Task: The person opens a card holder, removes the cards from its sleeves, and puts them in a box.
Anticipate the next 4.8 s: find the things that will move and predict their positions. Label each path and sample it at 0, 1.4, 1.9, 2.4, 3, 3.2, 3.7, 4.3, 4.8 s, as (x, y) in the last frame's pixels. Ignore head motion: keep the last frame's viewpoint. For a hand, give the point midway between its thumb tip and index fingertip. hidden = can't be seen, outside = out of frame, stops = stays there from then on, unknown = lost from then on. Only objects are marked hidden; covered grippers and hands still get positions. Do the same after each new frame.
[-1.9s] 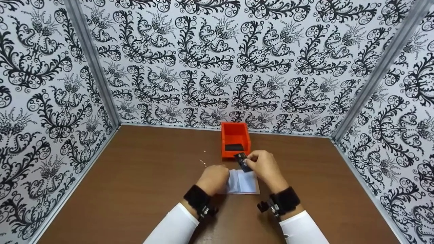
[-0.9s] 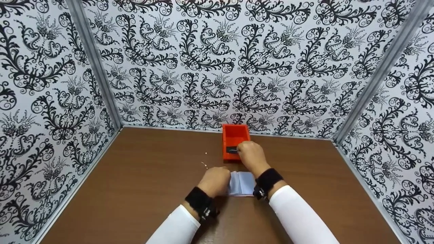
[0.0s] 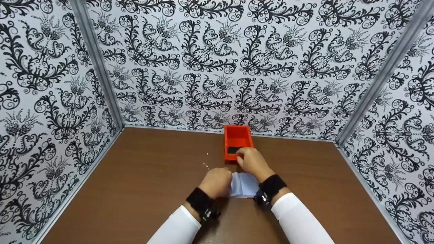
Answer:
right hand: (239, 158) (247, 179) (248, 179) (247, 180) (239, 187) (240, 188) (242, 182) (253, 177) (256, 181)

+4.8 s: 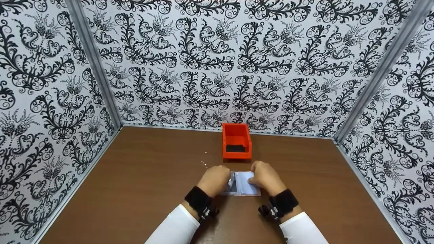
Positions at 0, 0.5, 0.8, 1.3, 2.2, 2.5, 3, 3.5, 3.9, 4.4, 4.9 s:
right hand: (254, 179) (238, 174) (238, 179) (240, 180) (241, 178) (241, 177) (242, 177) (241, 178) (243, 178) (241, 179) (239, 182)

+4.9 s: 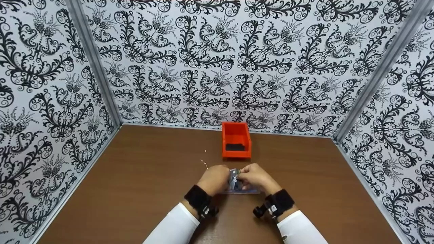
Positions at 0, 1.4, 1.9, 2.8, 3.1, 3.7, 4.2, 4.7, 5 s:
black card: (235, 180) (241, 166) (234, 146) (230, 147) (231, 147) (235, 147) stops
right hand: (239, 181) (246, 166) (241, 151) (239, 155) (237, 153) (244, 167) (243, 174) stops

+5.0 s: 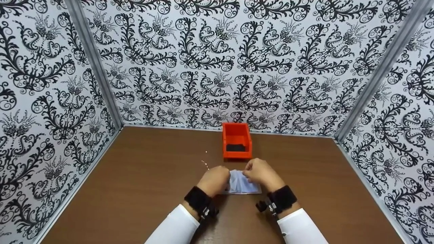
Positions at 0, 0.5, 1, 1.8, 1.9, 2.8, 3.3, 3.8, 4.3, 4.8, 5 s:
right hand: (246, 176) (246, 176) (245, 176) (239, 177) (237, 180) (238, 184) (240, 180) (249, 175) (253, 174) (252, 176) (241, 177)

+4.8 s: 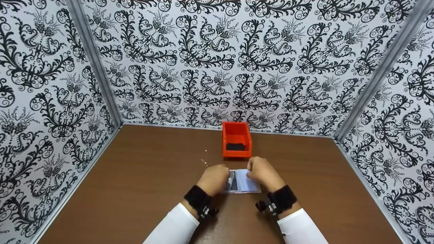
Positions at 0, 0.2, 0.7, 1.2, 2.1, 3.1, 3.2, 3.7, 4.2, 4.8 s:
black card: (232, 181) (232, 181) (232, 181) (234, 179) (236, 178) (242, 172) (243, 170) (242, 161) (235, 147) (233, 148)
right hand: (252, 175) (241, 176) (240, 179) (240, 179) (239, 178) (245, 174) (245, 171) (245, 162) (242, 153) (241, 151)

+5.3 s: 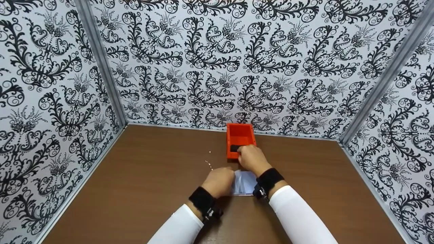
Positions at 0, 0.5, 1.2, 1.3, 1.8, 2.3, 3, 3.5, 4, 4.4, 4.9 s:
right hand: (241, 157) (243, 158) (247, 175) (247, 177) (247, 179) (247, 179) (247, 178) (243, 181) (243, 185) (245, 178) (254, 174)

